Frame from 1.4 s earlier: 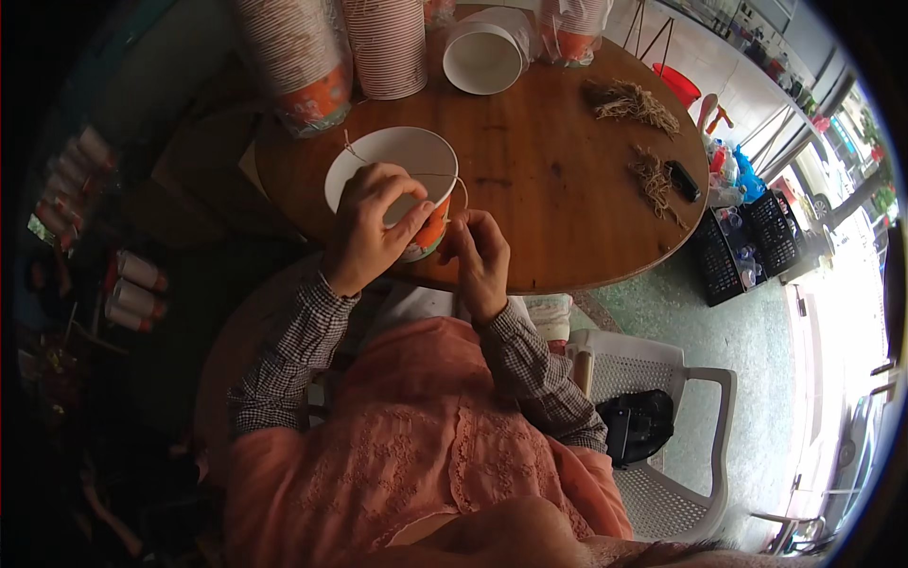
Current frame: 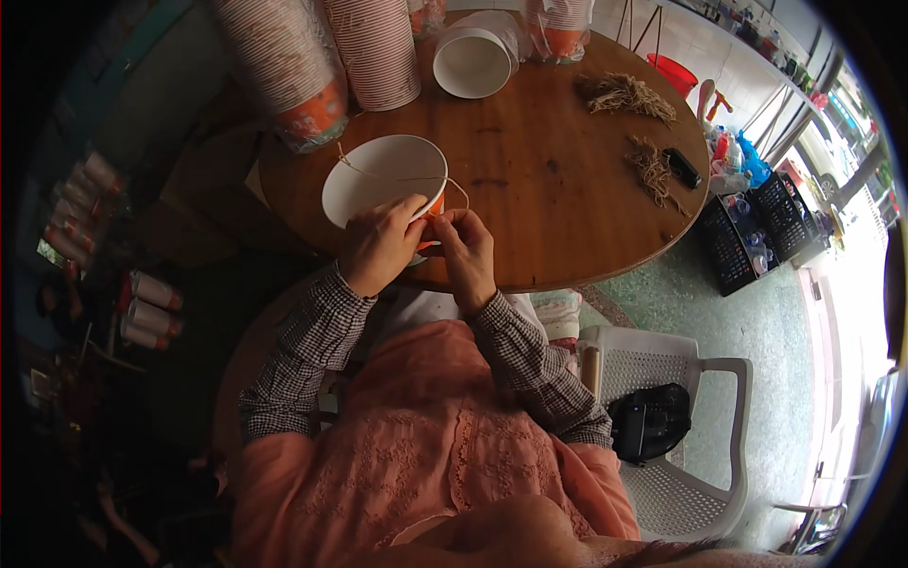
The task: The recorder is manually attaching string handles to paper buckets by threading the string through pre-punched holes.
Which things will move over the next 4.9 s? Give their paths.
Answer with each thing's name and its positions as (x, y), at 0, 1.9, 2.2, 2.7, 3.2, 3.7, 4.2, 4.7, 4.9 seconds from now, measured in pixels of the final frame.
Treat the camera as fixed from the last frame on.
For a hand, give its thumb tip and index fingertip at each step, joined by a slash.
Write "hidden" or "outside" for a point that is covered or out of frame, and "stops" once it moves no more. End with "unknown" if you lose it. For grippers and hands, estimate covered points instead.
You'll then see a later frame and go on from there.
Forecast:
orange paper bucket: (389, 192) (394, 194) (401, 192) (416, 193) (423, 194) (425, 203) stops
tan string handle: (418, 179) (428, 190) (444, 195) (453, 197) (450, 202) (436, 203) (415, 168) (418, 164) (423, 166)
left hand: (423, 222)/(422, 198) (427, 205)/(417, 176) (442, 202)/(425, 175) (437, 200)/(437, 198) (446, 207)/(446, 201) (430, 192)/(430, 191) (436, 202)/(440, 197) (429, 198)/(434, 192) (427, 199)/(430, 193)
right hand: (442, 215)/(439, 218) (446, 201)/(443, 189) (451, 187)/(454, 183) (488, 183)/(489, 170) (466, 199)/(466, 191) (477, 215)/(471, 202) (452, 202)/(448, 192) (447, 209)/(442, 200) (451, 211)/(449, 205)

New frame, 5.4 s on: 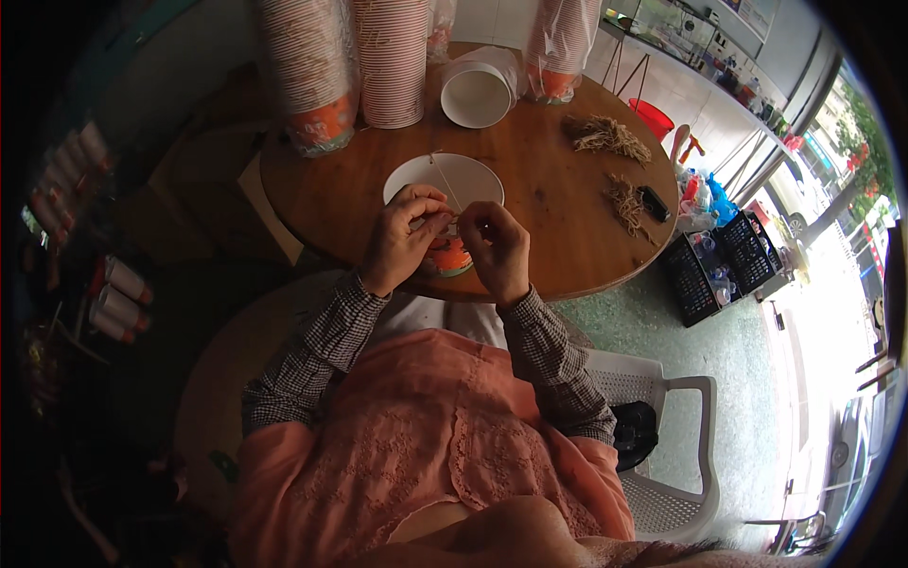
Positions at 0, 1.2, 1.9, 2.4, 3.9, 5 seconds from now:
orange paper bucket: (444, 210) (440, 196) (457, 209) (455, 210) (475, 191) outside
tan string handle: (448, 185) (454, 212) (464, 199) (465, 176) (475, 218) outside
left hand: (446, 217)/(446, 209) (448, 216)/(457, 209) (434, 210)/(431, 206) (467, 210)/(462, 202) (451, 191)/(456, 179) outside
right hand: (467, 221)/(467, 217) (472, 218)/(468, 213) (483, 215)/(483, 211) (481, 203)/(479, 193) (510, 253)/(509, 220) (513, 243)/(511, 231)

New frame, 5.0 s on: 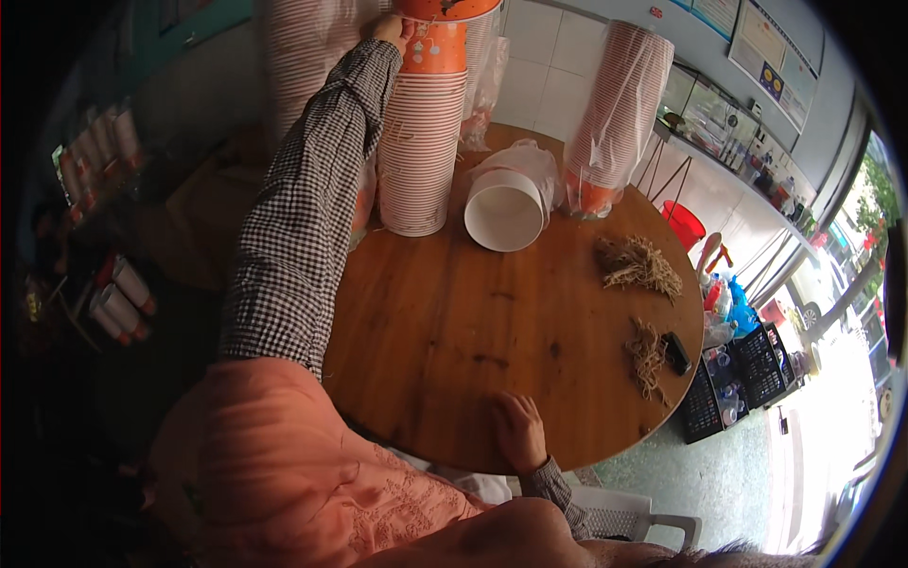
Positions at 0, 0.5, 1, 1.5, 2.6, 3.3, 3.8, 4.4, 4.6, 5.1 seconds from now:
orange paper bucket: (436, 31) (401, 27) (403, 30) (401, 29) (405, 30) (406, 35) (406, 35) hidden hidden hidden
tan string handle: (430, 21) (400, 38) (397, 56) (406, 61) (406, 61) hidden hidden hidden hidden hidden
orange paper bucket: (504, 214) (504, 214) (504, 214) (504, 214) (504, 214) (504, 214) (487, 214) (483, 210) (489, 226) (466, 294)
left hand: (402, 5)/(408, 4) (352, 22)/(358, 24) (348, 52)/(348, 56) (387, 47)/(341, 46) (390, 8)/outside (434, 294)/(435, 280) (453, 226)/(444, 212) (451, 225)/(441, 222) (452, 243)/(444, 236) (405, 311)/(400, 302)
right hand: (502, 409)/(503, 395) (485, 421)/(483, 407) (486, 420)/(485, 406) (485, 423)/(483, 409) (485, 422)/(483, 409) (498, 407)/(495, 398) (525, 239)/(532, 235) (521, 219)/(529, 219) (528, 235)/(535, 231) (588, 309)/(589, 307)

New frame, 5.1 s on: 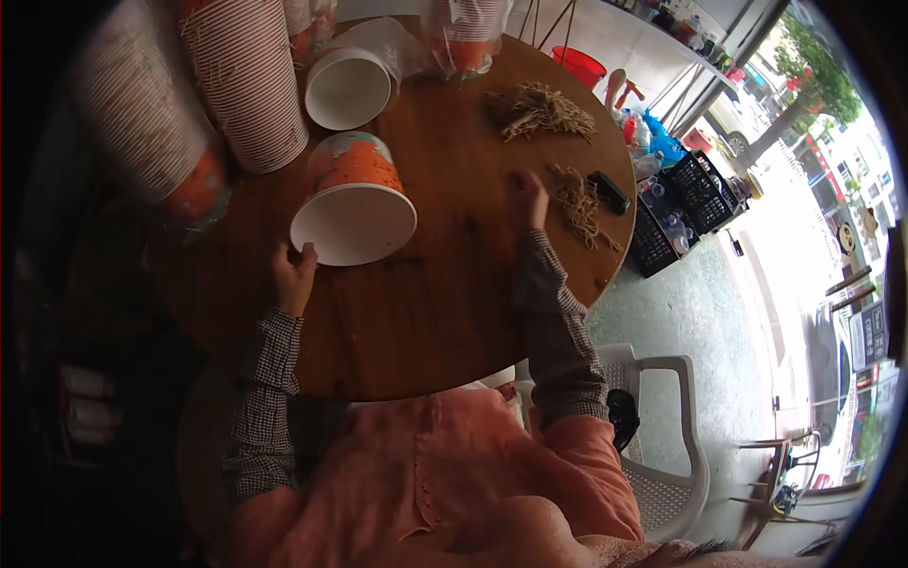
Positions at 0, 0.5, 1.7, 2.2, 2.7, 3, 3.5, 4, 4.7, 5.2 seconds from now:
orange paper bucket: (353, 202) (281, 173) (281, 173) (281, 173) (281, 173) (281, 173) (281, 173) (281, 173) (270, 180) (317, 169)
tan string handle: hidden hidden (477, 225) (438, 268) (446, 216) (460, 214) (459, 211) (456, 212) (454, 218) (443, 216)
left hand: (312, 244)/(304, 236) (292, 248)/(276, 236) (393, 216)/(402, 204) (410, 240)/(419, 244) (394, 232)/(402, 242) (386, 231)/(385, 231) (369, 207)/(370, 237) (380, 220)/(373, 224) (337, 200)/(314, 182) (363, 216)/(355, 200)
right hand: (507, 175)/(508, 173) (579, 164)/(580, 165) (469, 192)/(464, 197) (446, 199)/(447, 198) (496, 174)/(495, 173) (397, 228)/(396, 226) (405, 227)/(407, 224) (388, 224)/(389, 222) (391, 194)/(390, 197) (369, 215)/(373, 207)

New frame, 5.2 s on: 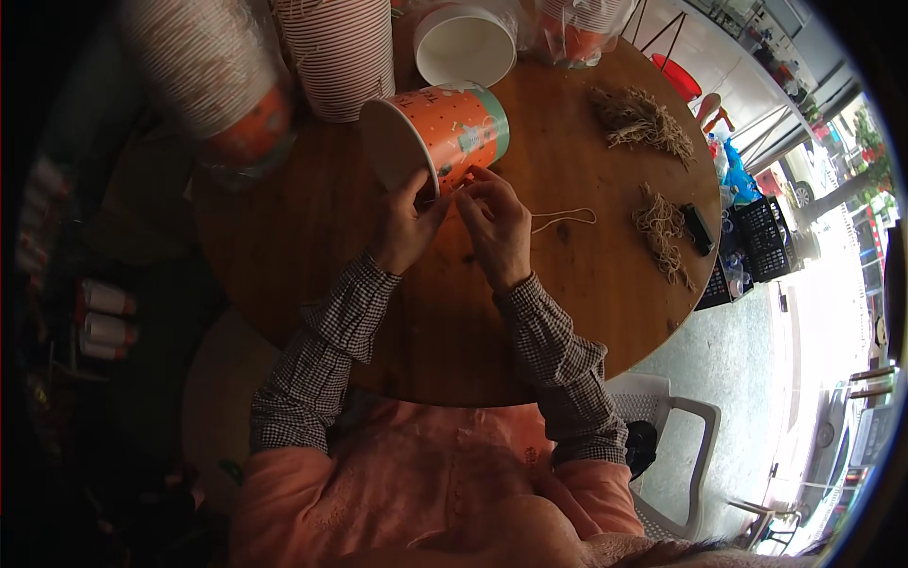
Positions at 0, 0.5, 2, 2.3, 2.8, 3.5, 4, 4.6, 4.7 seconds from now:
orange paper bucket: (433, 138) (434, 139) (407, 133) (425, 135) (396, 132) (398, 138) (390, 134) (413, 140) (417, 140)
tan string handle: (546, 217) (548, 217) (539, 208) (476, 194) (459, 213) (474, 220) (477, 216) (465, 216) (468, 217)
left hand: (453, 193)/(446, 173) (457, 196)/(453, 180) (451, 186)/(452, 179) (465, 201)/(469, 195) (452, 178)/(456, 176) (467, 197)/(469, 184) (455, 189)/(452, 183) (448, 183)/(459, 194) (443, 178)/(457, 185)
right hand: (463, 195)/(468, 186) (461, 192)/(469, 185) (487, 203)/(485, 192) (481, 196)/(482, 182) (478, 197)/(484, 186) (497, 182)/(499, 183) (464, 218)/(464, 207) (483, 207)/(486, 204) (491, 203)/(495, 202)

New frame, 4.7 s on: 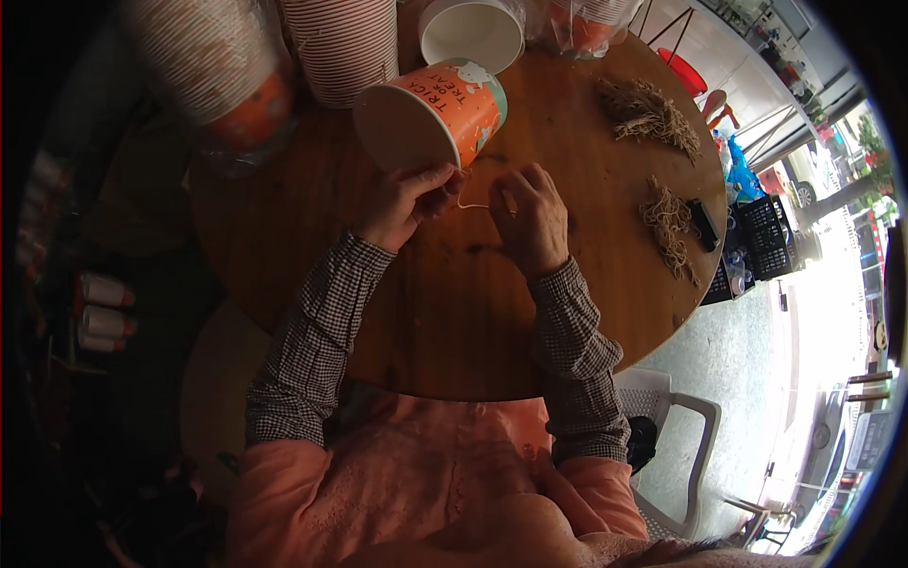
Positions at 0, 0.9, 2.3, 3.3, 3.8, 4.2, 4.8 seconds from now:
orange paper bucket: (430, 119) (431, 123) (410, 119) (408, 116) (413, 118) (430, 227) (451, 363)
tan string handle: (474, 206) (475, 197) (463, 200) (466, 201) (466, 185) (464, 186) (447, 249)
left hand: (449, 165)/(462, 173) (467, 179)/(476, 178) (446, 160)/(453, 168) (453, 168)/(453, 161) (447, 161)/(443, 159) (422, 197)/(423, 190) (443, 210)/(453, 207)
right hand: (498, 192)/(502, 191) (485, 188)/(481, 180) (469, 173)/(469, 169) (473, 178)/(474, 173) (474, 176)/(473, 178) (497, 176)/(499, 177) (470, 200)/(465, 191)

